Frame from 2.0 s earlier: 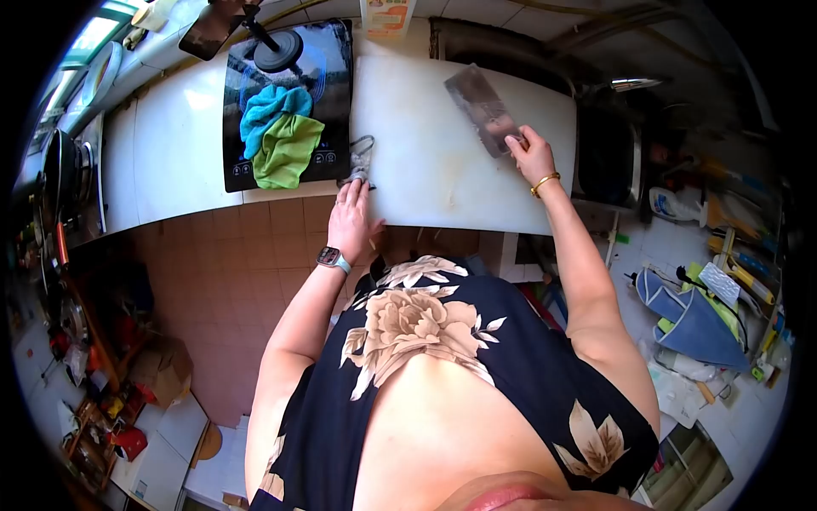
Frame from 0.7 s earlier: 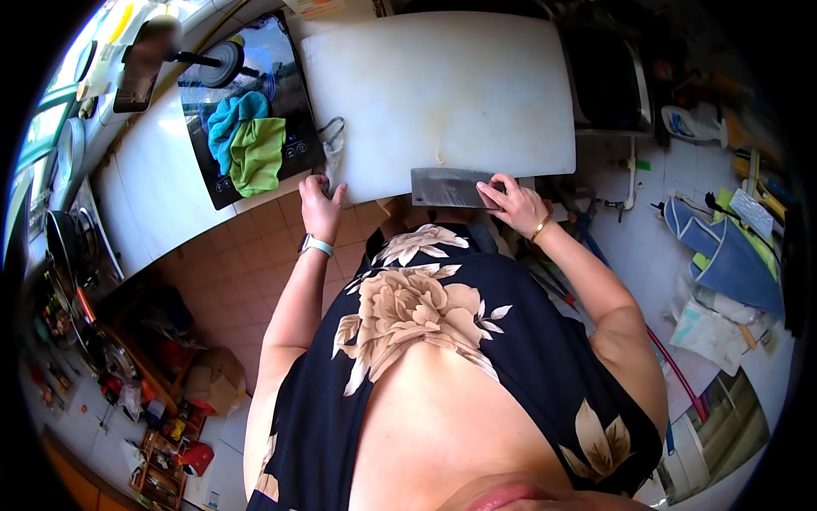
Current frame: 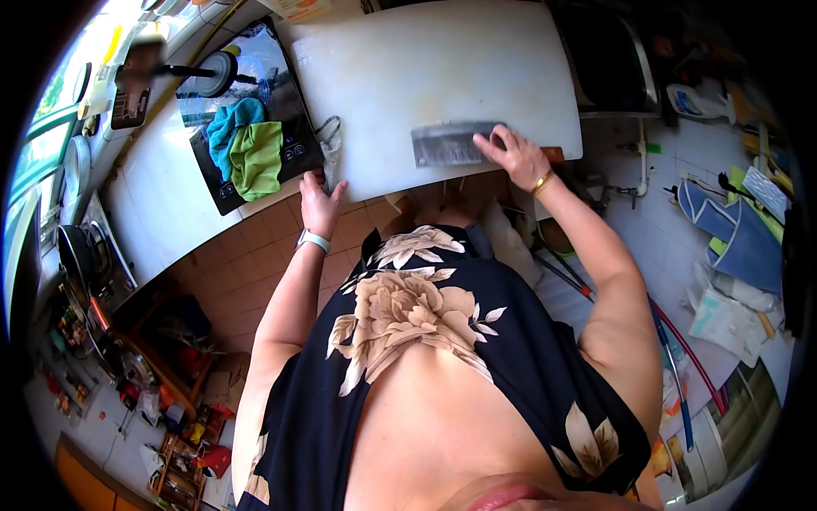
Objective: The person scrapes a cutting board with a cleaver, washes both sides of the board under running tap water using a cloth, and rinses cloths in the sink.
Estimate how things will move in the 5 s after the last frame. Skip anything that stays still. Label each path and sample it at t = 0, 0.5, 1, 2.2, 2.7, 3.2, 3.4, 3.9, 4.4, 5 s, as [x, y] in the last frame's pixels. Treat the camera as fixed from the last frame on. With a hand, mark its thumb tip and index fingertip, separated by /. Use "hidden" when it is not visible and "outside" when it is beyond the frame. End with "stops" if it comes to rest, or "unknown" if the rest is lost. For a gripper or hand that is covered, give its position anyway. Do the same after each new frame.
steel cleaver with wooden handle: [460, 144] [470, 26] [496, 22] [473, 175] [476, 55] [464, 168] [469, 106] [457, 156] [469, 161] [414, 174]
grey mesh cloth: [329, 148] [329, 148] [328, 153] [264, 96] stops
left hand: [346, 182]/[320, 176] [344, 184]/[318, 174] [336, 184]/[328, 185] [363, 189]/[330, 186] [357, 185]/[334, 188] [357, 185]/[335, 190] [358, 185]/[337, 190] [358, 185]/[338, 189] [360, 185]/[339, 189] [351, 187]/[349, 189]
right hand: [505, 151]/[479, 137] [518, 47]/[492, 25] [539, 53]/[525, 34] [509, 198]/[491, 181] [513, 87]/[499, 70] [506, 181]/[489, 174] [511, 127]/[492, 118] [503, 180]/[485, 169] [509, 180]/[492, 170] [458, 201]/[439, 189]

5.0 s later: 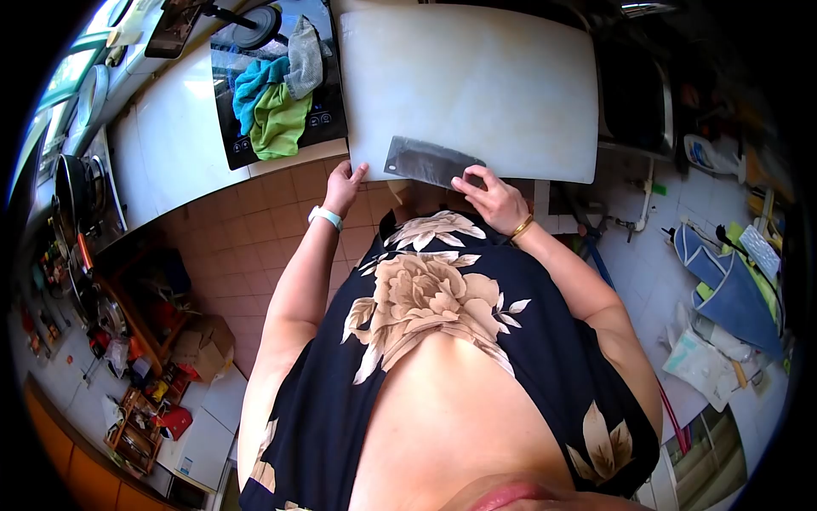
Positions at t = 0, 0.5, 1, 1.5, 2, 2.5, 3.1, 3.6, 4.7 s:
steel cleaver with wooden handle: [437, 164] [445, 98] [437, 52] [456, 23] [364, 48] [370, 25] [402, 33] [394, 41] [384, 74]
left hand: [369, 165]/[365, 167] [376, 172]/[375, 176] stops
right hand: [472, 198]/[458, 182] [483, 140]/[468, 124] [468, 98]/[460, 81] [469, 75]/[465, 59] [385, 84]/[379, 70] [392, 60]/[394, 51] [421, 54]/[425, 65] [412, 65]/[418, 75] [404, 103]/[414, 115]

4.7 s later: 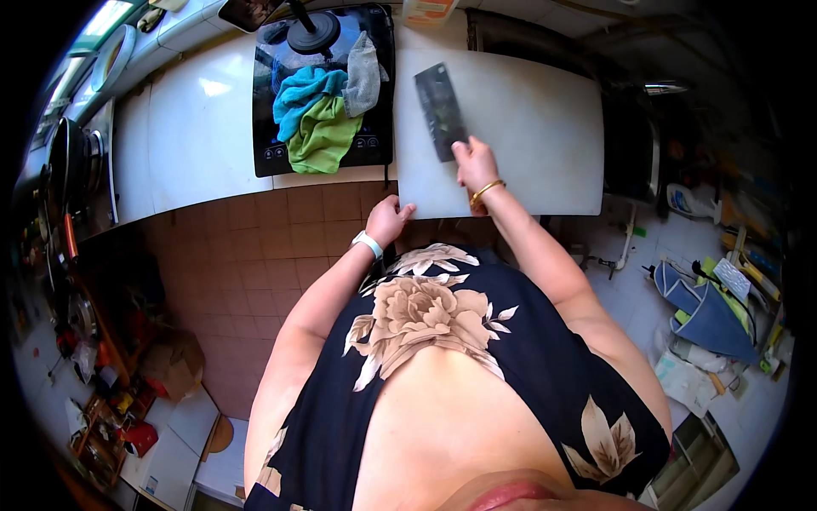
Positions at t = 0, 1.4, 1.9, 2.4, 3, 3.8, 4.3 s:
steel cleaver with wooden handle: [442, 112] [515, 123] [511, 152] [474, 191] [465, 205] [467, 207] [471, 201]
left hand: [414, 206]/[406, 210] [424, 214]/[414, 222] [424, 212]/[418, 220] [404, 216]/[416, 216] [395, 185]/[413, 191] [400, 178]/[413, 186] [408, 172]/[410, 185]
right hand: [457, 143]/[463, 156] [525, 151]/[531, 160] [535, 178]/[537, 178] [501, 218]/[505, 219] [491, 223]/[490, 226] [490, 227]/[490, 230] [492, 216]/[500, 220]

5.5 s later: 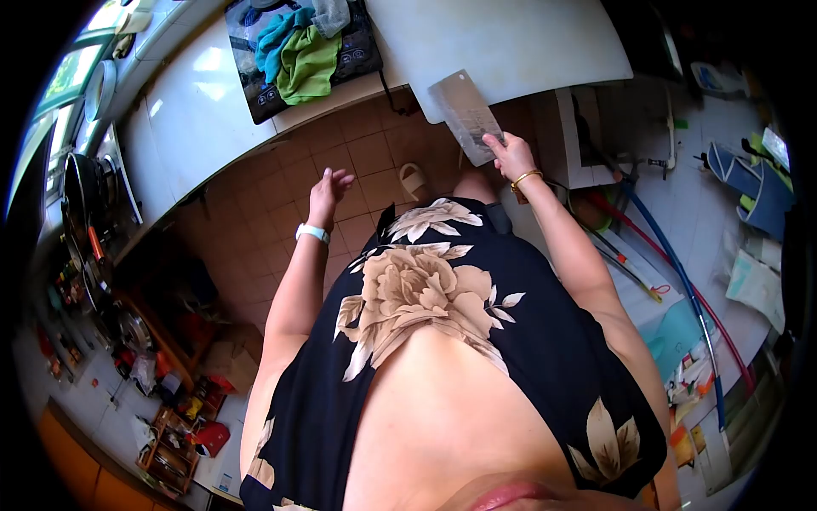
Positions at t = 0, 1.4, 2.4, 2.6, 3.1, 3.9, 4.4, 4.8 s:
steel cleaver with wooden handle: [468, 119] [452, 127] [480, 129] [461, 133] [467, 130] [418, 148] [576, 92] [571, 93]
left hand: [331, 169]/[347, 172] [325, 186]/[341, 190] [334, 174]/[348, 177] [337, 172]/[351, 176] [335, 173]/[350, 177] [333, 169]/[348, 172] [418, 132]/[407, 90] [441, 114]/[437, 61]
right hand: [486, 136]/[491, 145] [472, 143]/[484, 153] [495, 147]/[509, 162] [483, 153]/[499, 166] [487, 147]/[501, 159] [442, 163]/[460, 166] [579, 113]/[574, 128] [576, 111]/[574, 125]

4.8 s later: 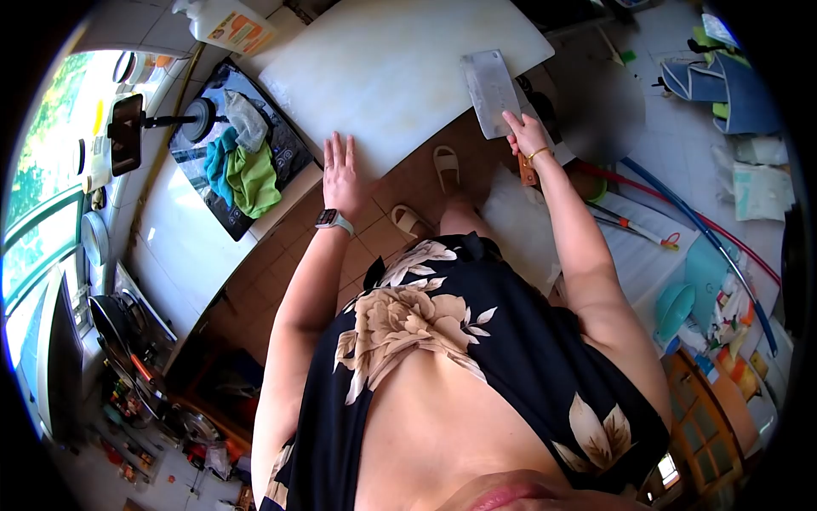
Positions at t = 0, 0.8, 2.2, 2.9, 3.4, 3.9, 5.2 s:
steel cleaver with wooden handle: [493, 96] [474, 92] [416, 132] [405, 111] [431, 123] [425, 131] [396, 50]
right hand: [504, 112]/[511, 125] [485, 109]/[493, 124] [461, 125]/[465, 118] [459, 96]/[451, 91] [480, 121]/[449, 109] [479, 136]/[448, 118] [443, 65]/[423, 46]

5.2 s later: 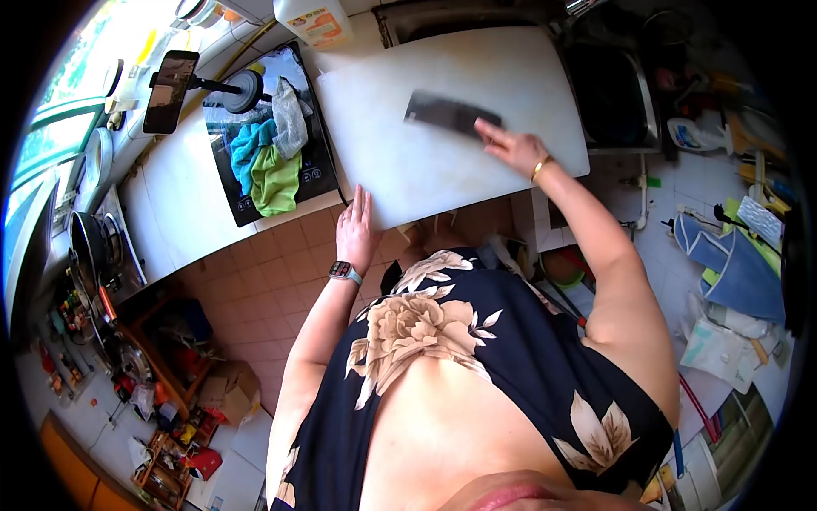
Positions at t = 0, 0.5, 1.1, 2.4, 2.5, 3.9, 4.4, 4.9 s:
steel cleaver with wooden handle: [456, 116] [486, 124] [468, 100] [542, 146] [548, 89] [509, 74] [521, 79] [507, 51]
grey mesh cloth: [288, 120] [288, 120] [288, 120] [288, 120] [288, 120] [288, 120] [289, 119] [497, 58]
right hand: [490, 150]/[481, 124] [519, 160]/[511, 133] [500, 132]/[493, 107] [568, 176]/[564, 148] [572, 126]/[569, 102] [525, 1]/[519, 2] [558, 121]/[565, 105] [540, 101]/[547, 86]

